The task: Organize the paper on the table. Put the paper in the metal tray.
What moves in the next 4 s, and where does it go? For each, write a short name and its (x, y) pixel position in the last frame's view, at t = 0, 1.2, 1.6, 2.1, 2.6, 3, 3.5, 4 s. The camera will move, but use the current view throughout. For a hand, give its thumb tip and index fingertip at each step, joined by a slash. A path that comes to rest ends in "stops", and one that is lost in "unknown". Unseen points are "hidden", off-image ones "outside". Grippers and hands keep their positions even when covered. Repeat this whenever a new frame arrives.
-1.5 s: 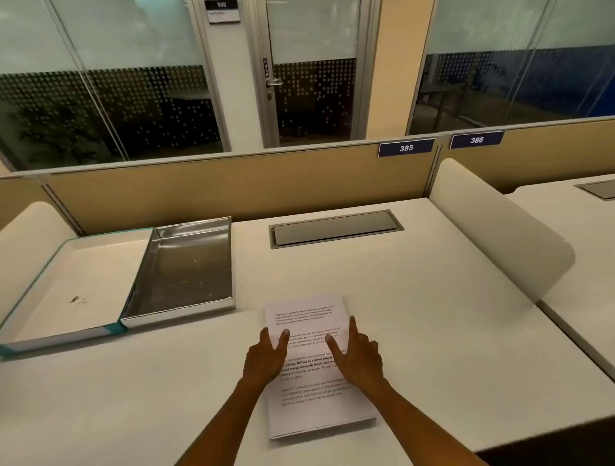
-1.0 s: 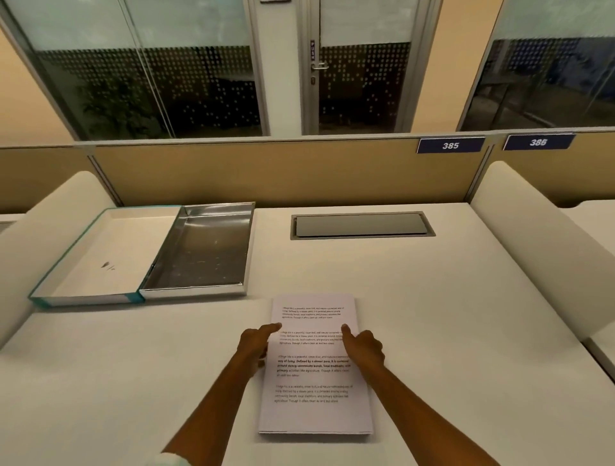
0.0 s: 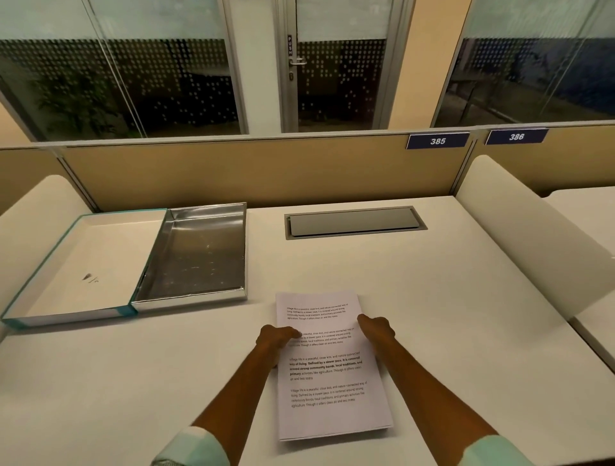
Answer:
stack of printed paper: (326, 360) (325, 358) (326, 338) (326, 289) (332, 297) (333, 296) (330, 295) (327, 290)
left hand: (304, 340)/(290, 338) (293, 348)/(284, 344) (291, 324)/(281, 315) (289, 292)/(278, 281) (285, 253)/(290, 260) (276, 244)/(288, 256) (298, 299)/(289, 288) (283, 319)/(282, 306)
right hand: (362, 320)/(367, 329) (353, 332)/(364, 334) (353, 310)/(360, 311) (362, 278)/(369, 271) (384, 253)/(366, 253) (383, 239)/(369, 254) (360, 290)/(367, 285) (366, 310)/(366, 302)

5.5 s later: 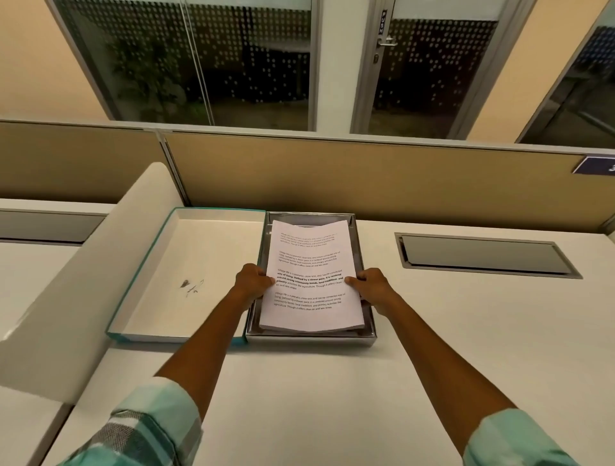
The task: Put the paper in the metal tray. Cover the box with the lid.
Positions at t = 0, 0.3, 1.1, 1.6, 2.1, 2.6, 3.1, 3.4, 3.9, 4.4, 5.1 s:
teal and white box lid: (197, 273) (197, 273) (197, 273) (197, 273) (197, 273) (197, 273) (197, 273) (197, 273) (197, 273) (201, 275) (193, 248)
left hand: (275, 278)/(269, 280) (277, 277)/(273, 275) (296, 327)/(281, 287) (283, 319)/(276, 288) (283, 312)/(276, 287) (287, 291)/(276, 285) (287, 290)/(277, 288) (294, 306)/(285, 274) (180, 287)/(177, 290) (138, 335)/(144, 345) (181, 304)/(152, 295)
right hand: (345, 278)/(350, 286) (339, 272)/(346, 276) (328, 318)/(348, 281) (338, 277)/(351, 288) (340, 291)/(346, 302) (338, 314)/(345, 303) (343, 307)/(347, 304) (338, 284)/(342, 294) (251, 322)/(266, 279) (237, 334)/(230, 335) (211, 302)/(220, 278)

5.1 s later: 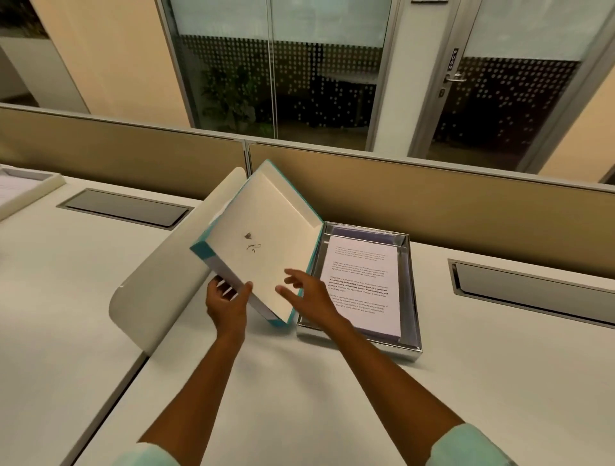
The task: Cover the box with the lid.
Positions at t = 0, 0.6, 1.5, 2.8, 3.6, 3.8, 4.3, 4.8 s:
teal and white box lid: (261, 242) (340, 244) (364, 276) (364, 279) stops
left hand: (250, 286)/(228, 274) (334, 306)/(323, 279) (316, 295)/(301, 292) (346, 306)/(330, 280) (347, 298)/(331, 287) (346, 287)/(332, 274) (349, 265)/(336, 245) (352, 264)/(337, 241)
right hand: (277, 287)/(285, 269) (389, 229)/(384, 237) (417, 311)/(420, 308) (382, 307)/(396, 286) (380, 297)/(395, 292) (389, 281)/(399, 276) (378, 269)/(397, 253) (380, 265)/(399, 249)

